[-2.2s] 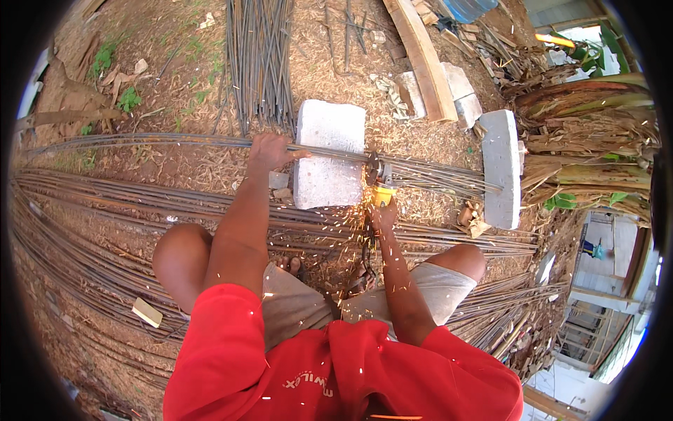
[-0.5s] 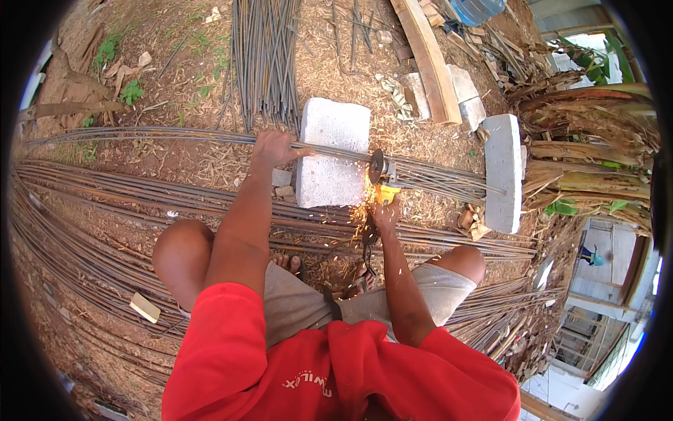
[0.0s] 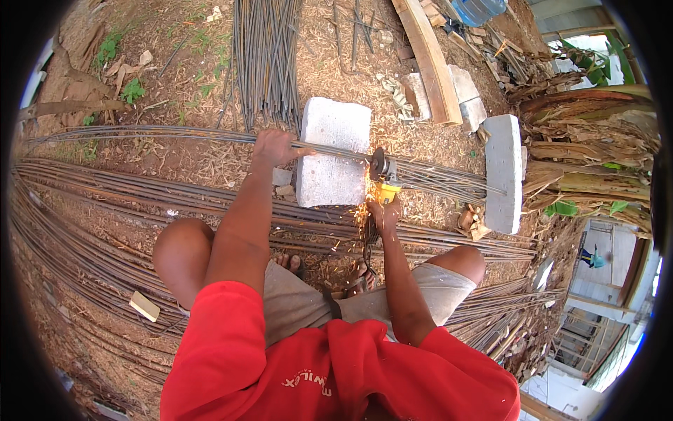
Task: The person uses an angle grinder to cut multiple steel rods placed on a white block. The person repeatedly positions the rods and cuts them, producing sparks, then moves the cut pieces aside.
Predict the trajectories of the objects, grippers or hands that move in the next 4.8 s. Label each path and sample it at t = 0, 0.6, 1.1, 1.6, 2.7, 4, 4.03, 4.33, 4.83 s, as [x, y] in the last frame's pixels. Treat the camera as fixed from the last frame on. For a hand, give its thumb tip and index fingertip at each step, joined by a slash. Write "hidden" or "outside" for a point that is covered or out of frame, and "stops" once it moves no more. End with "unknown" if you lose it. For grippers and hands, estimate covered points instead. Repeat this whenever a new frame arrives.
yellow angle grinder: [388, 192] [387, 192] [387, 191] [387, 193] [387, 191] [513, 223] [513, 227] [501, 249] [502, 254]
bundle of long steel rods: [250, 138] [252, 138] [251, 137] [252, 138] [251, 139] [233, 142] [230, 141] [241, 138] [326, 143]
left hand: [315, 156]/[286, 149] [315, 157]/[287, 147] [315, 156]/[285, 149] [315, 155]/[287, 147] [315, 156]/[287, 148] [297, 158]/[268, 149] [294, 157]/[263, 148] [303, 151]/[271, 143] [455, 179]/[430, 171]
right hand: [371, 200]/[379, 192] [370, 200]/[380, 190] [370, 201]/[380, 196] [370, 201]/[380, 195] [370, 197]/[378, 191] [497, 215]/[496, 213] [498, 220]/[497, 218] [490, 244]/[486, 242] [492, 248]/[489, 246]

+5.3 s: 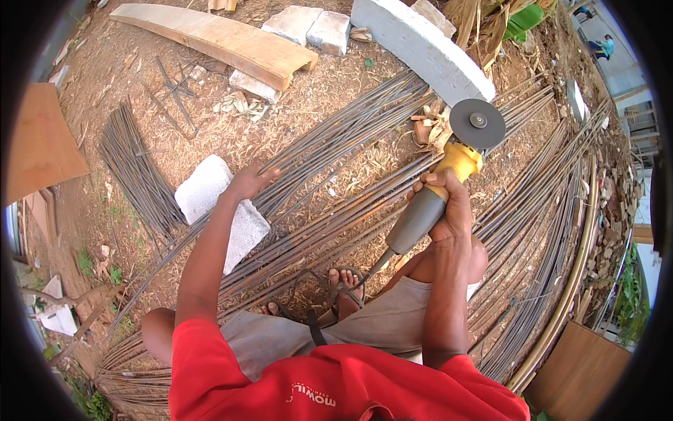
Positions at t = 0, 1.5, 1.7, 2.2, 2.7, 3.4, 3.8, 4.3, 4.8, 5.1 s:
yellow angle grinder: [453, 169] [414, 157] [378, 151] [301, 184] [293, 188] [289, 206] [288, 205] [294, 201] stops
bundle of long steel rods: [208, 215] [223, 199] [197, 229] [192, 235] stops
left hand: [281, 170]/[263, 168] [267, 172]/[253, 159] [229, 207]/[216, 198] [229, 212]/[220, 207] stops
right hand: [433, 174]/[432, 173] [391, 166]/[395, 160] [355, 165]/[360, 160] [291, 205]/[295, 200] [288, 208]/[291, 200] [284, 224]/[288, 210] [282, 224]/[286, 209] [286, 219]/[289, 204] [287, 217]/[294, 198] [287, 215]/[293, 199]

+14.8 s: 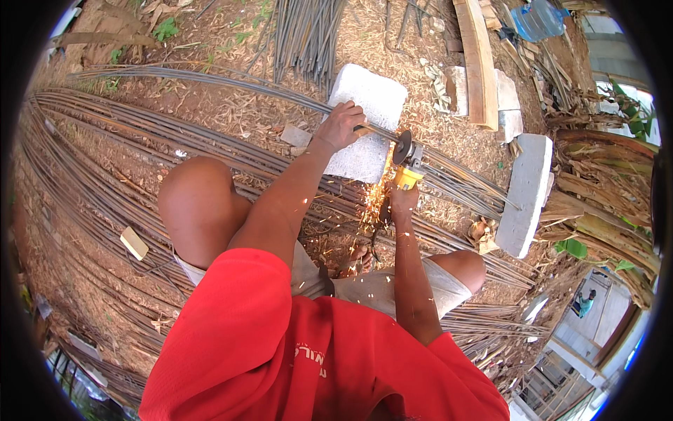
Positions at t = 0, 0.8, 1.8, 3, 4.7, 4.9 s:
yellow angle grinder: [407, 178] [405, 180] [405, 180] [407, 179] [509, 298] [512, 299]
bundle of long steel rods: [318, 106] [318, 107] [319, 106] [319, 107] [292, 95] [332, 107]
left hand: [367, 132]/[364, 124] [368, 132]/[365, 124] [368, 133]/[362, 125] [367, 132]/[365, 124] [336, 118]/[316, 102] [395, 138]/[371, 121]
right hand: [387, 182]/[399, 175] [387, 187]/[398, 180] [389, 185]/[400, 180] [389, 183]/[400, 176] [505, 289]/[505, 288] [509, 291]/[508, 289]

